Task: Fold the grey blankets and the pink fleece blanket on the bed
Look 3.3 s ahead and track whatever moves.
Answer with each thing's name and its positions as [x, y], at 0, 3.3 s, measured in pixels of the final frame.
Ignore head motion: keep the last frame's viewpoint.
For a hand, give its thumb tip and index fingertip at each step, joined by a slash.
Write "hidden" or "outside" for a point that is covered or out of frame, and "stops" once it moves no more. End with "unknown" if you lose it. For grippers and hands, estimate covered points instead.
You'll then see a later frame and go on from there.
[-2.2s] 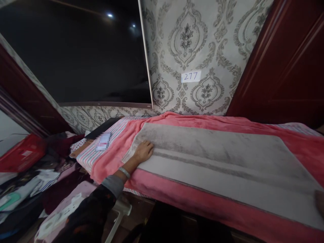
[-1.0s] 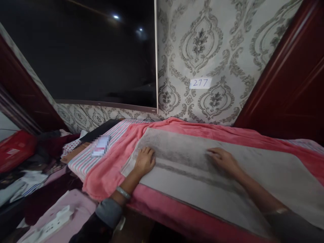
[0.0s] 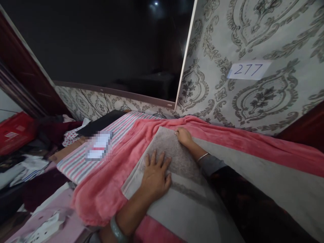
grey blanket: [243, 189] outside
left hand: [169, 175]/[172, 159] [201, 181]/[198, 162]
right hand: [175, 132]/[174, 132] outside

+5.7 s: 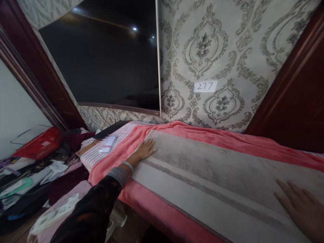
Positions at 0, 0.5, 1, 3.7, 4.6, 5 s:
grey blanket: [218, 182] [218, 182] [218, 182] [217, 187] [243, 191] [247, 192]
left hand: [156, 150]/[155, 142] [160, 137]/[158, 133] [195, 155]/[196, 146] [139, 151]/[140, 147] [209, 184]/[210, 175] [218, 181]/[220, 176]

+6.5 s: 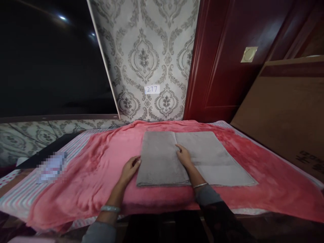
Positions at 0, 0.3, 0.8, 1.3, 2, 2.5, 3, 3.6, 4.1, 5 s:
left hand: [140, 161]/[141, 158] [141, 162]/[143, 159] [142, 164]/[142, 159] [144, 165]/[144, 155] [146, 166]/[147, 159] [147, 164]/[149, 158] [170, 152]/[173, 144] [175, 138]/[175, 134] [169, 148]/[169, 141] [155, 150]/[154, 143]
right hand: [177, 151]/[175, 145] [177, 154]/[177, 146] [179, 155]/[178, 148] [177, 149]/[174, 144] [181, 158]/[181, 150] [168, 170]/[168, 159] [165, 176]/[162, 163] [166, 177]/[162, 162] [165, 175]/[162, 163] [160, 149]/[160, 142]

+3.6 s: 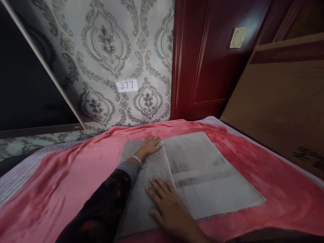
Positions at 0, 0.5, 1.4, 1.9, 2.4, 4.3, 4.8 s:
left hand: [162, 145]/[163, 140] [154, 163]/[155, 152] [137, 167]/[136, 157] [137, 167]/[136, 156] [137, 168]/[136, 157] [123, 161]/[124, 153] [145, 162]/[145, 151]
right hand: [151, 213]/[145, 189] [151, 210]/[146, 189] [144, 166]/[144, 155] [150, 152]/[152, 142] [145, 151]/[146, 143] outside/[147, 221] [250, 179]/[247, 167]

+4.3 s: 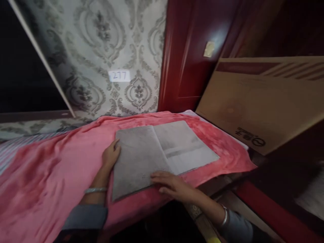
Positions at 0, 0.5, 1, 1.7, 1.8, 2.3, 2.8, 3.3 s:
grey blanket: [161, 151] [161, 151] [164, 149] [155, 152] [149, 151] [147, 153] [147, 152] [147, 151]
left hand: [118, 145]/[118, 140] [141, 144]/[139, 136] [160, 157]/[158, 147] [133, 143]/[138, 140] [130, 142]/[137, 141] [142, 142]/[137, 138] [138, 143]/[139, 136] [136, 144]/[137, 137]
right hand: [158, 190]/[149, 180] [213, 149]/[212, 142] [214, 150]/[212, 149] [178, 138]/[174, 139] [163, 148]/[158, 148] [165, 178]/[152, 164] [157, 175]/[145, 167] [158, 177]/[144, 169]

